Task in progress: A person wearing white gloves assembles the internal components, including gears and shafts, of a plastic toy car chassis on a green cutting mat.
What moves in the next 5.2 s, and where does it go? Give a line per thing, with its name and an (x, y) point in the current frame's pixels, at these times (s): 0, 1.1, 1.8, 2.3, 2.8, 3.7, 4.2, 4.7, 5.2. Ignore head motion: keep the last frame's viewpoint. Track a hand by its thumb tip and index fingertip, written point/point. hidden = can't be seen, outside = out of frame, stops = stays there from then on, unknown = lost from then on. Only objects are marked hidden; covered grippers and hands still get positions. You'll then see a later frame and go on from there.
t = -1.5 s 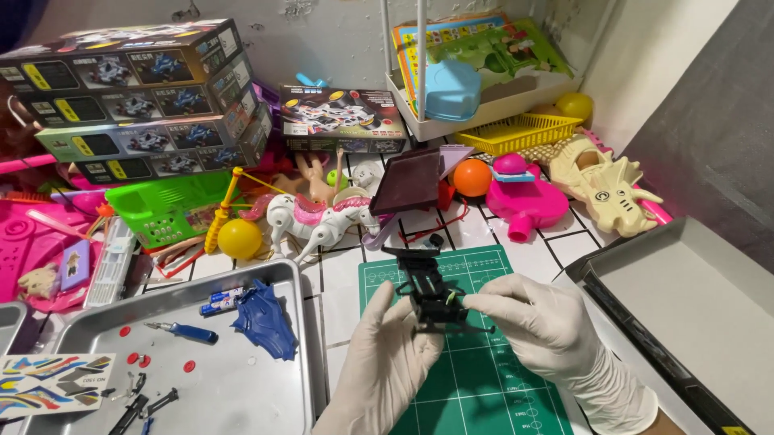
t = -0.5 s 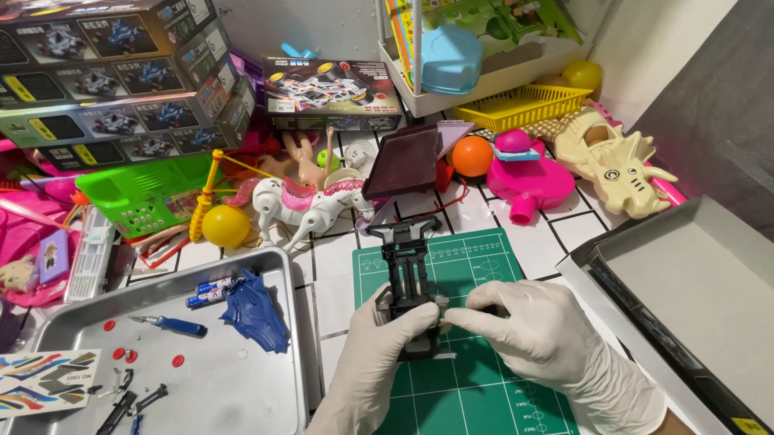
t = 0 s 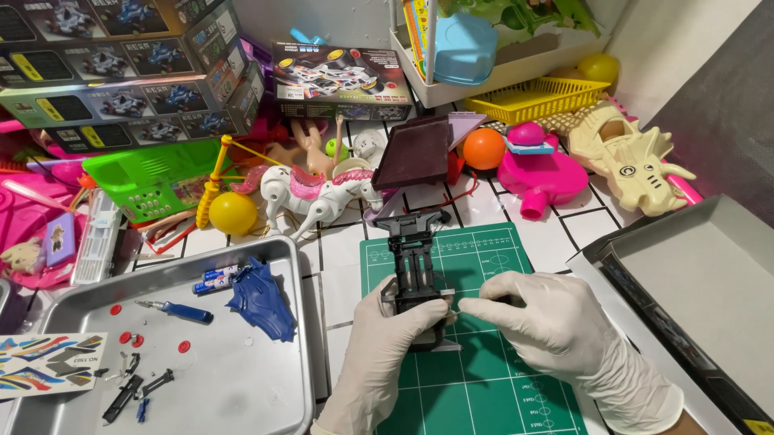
thin metal axle shaft with green gear: (453, 311) (452, 316) (448, 324) (450, 320) (447, 321) (456, 318) (447, 324) stops
left hand: (451, 300)/(440, 288) (453, 328)/(443, 287) (451, 340)/(445, 301) (451, 332)/(440, 297) (450, 334)/(446, 303) (452, 317)/(454, 293) (432, 282)/(435, 292) (436, 288)/(433, 302) (435, 289)/(434, 302)
right hand: (507, 307)/(465, 300) (490, 320)/(473, 309) (483, 327)/(467, 316) (489, 322)/(469, 312) (482, 323)/(463, 322) (469, 321)/(461, 312) (465, 326)/(459, 320) (485, 325)/(461, 327) (458, 329)/(455, 331)

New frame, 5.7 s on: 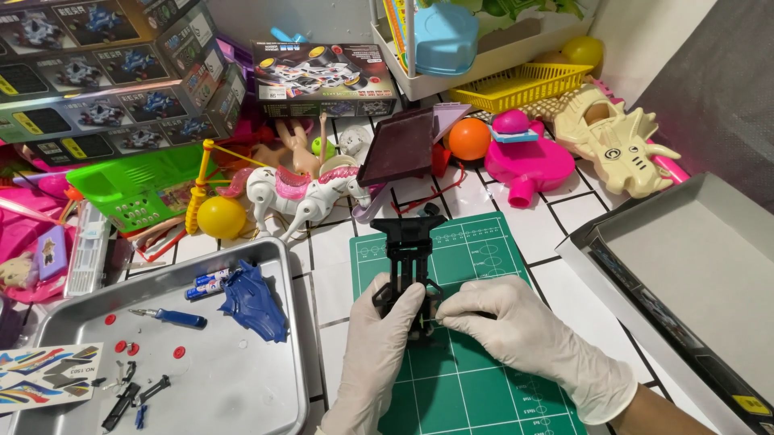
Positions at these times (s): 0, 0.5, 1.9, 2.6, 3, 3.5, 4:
black plastic toy car chassis: (408, 273) (401, 268) (417, 265) (422, 268) (413, 263) (422, 265) (420, 265)
thin metal axle shaft with green gear: (431, 320) (433, 309) (444, 306) stops
left hand: (420, 282)/(419, 297) (416, 275)/(422, 282) (437, 307)/(414, 257) (440, 313)/(419, 266) (433, 308)/(414, 268) (438, 312)/(420, 271) (440, 309)/(419, 272)
right hand: (440, 321)/(438, 323) (446, 312)/(438, 313) (461, 309)/(454, 306) (456, 316)/(446, 312) (462, 305)/(444, 303) (453, 313)/(441, 308) (454, 311)/(447, 309)

